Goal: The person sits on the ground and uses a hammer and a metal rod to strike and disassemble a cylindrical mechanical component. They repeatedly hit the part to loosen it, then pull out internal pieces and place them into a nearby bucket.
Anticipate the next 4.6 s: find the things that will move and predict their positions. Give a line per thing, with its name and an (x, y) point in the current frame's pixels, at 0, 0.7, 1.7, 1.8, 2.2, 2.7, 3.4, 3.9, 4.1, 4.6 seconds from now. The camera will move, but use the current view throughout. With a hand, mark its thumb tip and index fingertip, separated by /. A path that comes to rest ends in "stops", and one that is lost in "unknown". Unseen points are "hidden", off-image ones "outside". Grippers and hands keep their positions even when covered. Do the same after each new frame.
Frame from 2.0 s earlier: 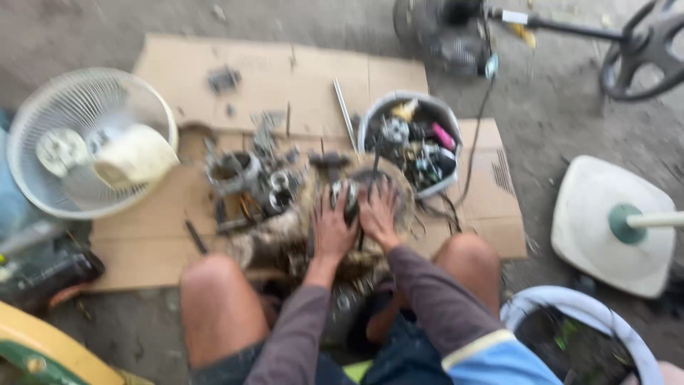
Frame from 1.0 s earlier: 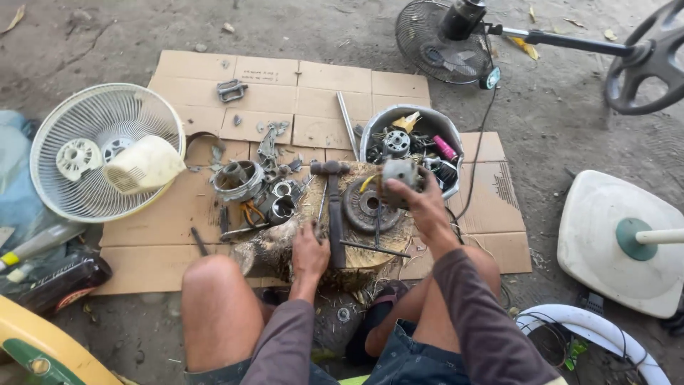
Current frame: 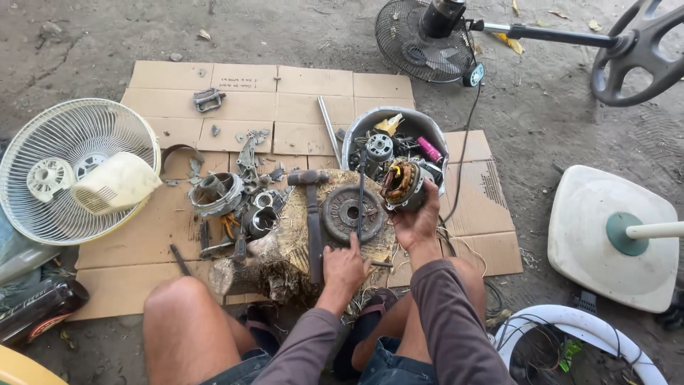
cylindrical fan motor with copper windings: (404, 185) (403, 183) (388, 191) (384, 192) (367, 198) (373, 196) (396, 185) (437, 171) (430, 166) (386, 170)
hammer with dark handle: (313, 214) (313, 214) (313, 214) (313, 214) (313, 214) (318, 217) (321, 170) (404, 182) (397, 186) (364, 213)
black T-handle socket wrench: (360, 216) (263, 211) (255, 234) stops
left hand: (371, 262)/(351, 235) (228, 221)/(250, 221) (373, 194)/(364, 177) (365, 189)/(361, 174) (344, 181)/(345, 191) (302, 231)/(314, 213) (315, 173)/(317, 175) (388, 195)/(389, 180) (385, 196)/(387, 182) (331, 150)/(330, 150)
right hand: (429, 174)/(410, 177) (432, 173)/(406, 171) (413, 175)/(391, 171) (409, 176)/(387, 172) (394, 177)/(368, 179) (398, 170)/(367, 182) (428, 168)/(397, 171) (462, 168)/(451, 155) (420, 175)/(447, 131) (362, 200)/(385, 143)

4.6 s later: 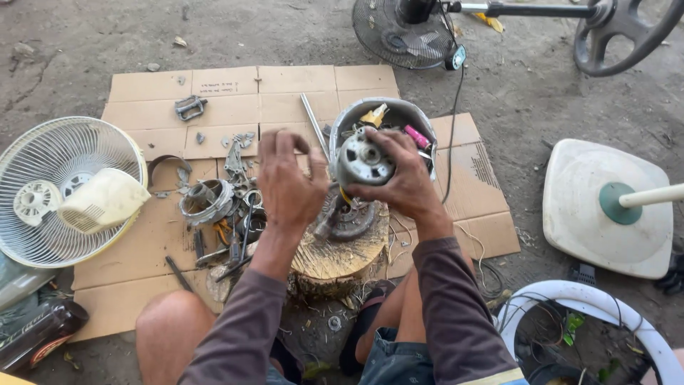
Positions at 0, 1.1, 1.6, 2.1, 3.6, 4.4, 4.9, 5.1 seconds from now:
cylindrical fan motor with copper windings: (367, 161) (378, 90) (360, 157) (386, 80) (365, 155) (352, 154) (348, 153) (356, 160)
hammer with dark handle: (333, 212) (340, 205) (347, 216) hidden hidden (352, 210) (357, 203) (362, 214)
left hand: (308, 146)/(307, 146) (417, 114)/(400, 45) (380, 174)/(375, 139) (417, 128)/(416, 44) (381, 171)/(377, 136) (374, 170)/(364, 138) (366, 170)/(362, 135) (372, 176)/(370, 136)
right hand: (345, 195)/(364, 133) (335, 207)/(351, 167) (351, 200)/(365, 159) (336, 195)/(343, 158) (320, 197)/(328, 180) (353, 213)/(356, 196) (353, 218)/(353, 199) (330, 220)/(344, 183)

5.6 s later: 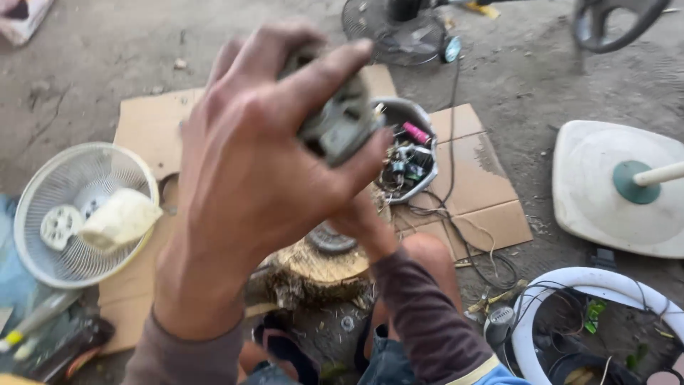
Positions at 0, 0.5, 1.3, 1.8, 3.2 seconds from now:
cylindrical fan motor with copper windings: (329, 104) (368, 180) (331, 165) (310, 148) (282, 178)
hammer with dark handle: hidden hidden hidden (320, 186) (316, 212)
left hand: (379, 132)/(361, 48) (386, 194)/(385, 160) (354, 178)/(338, 146) (330, 151)/(318, 115) (315, 167)/(270, 138)
right hand: (316, 225)/(322, 197) (315, 215)/(318, 199) (319, 211)/(314, 200) (307, 196)/(318, 181) (311, 226)/(306, 215)

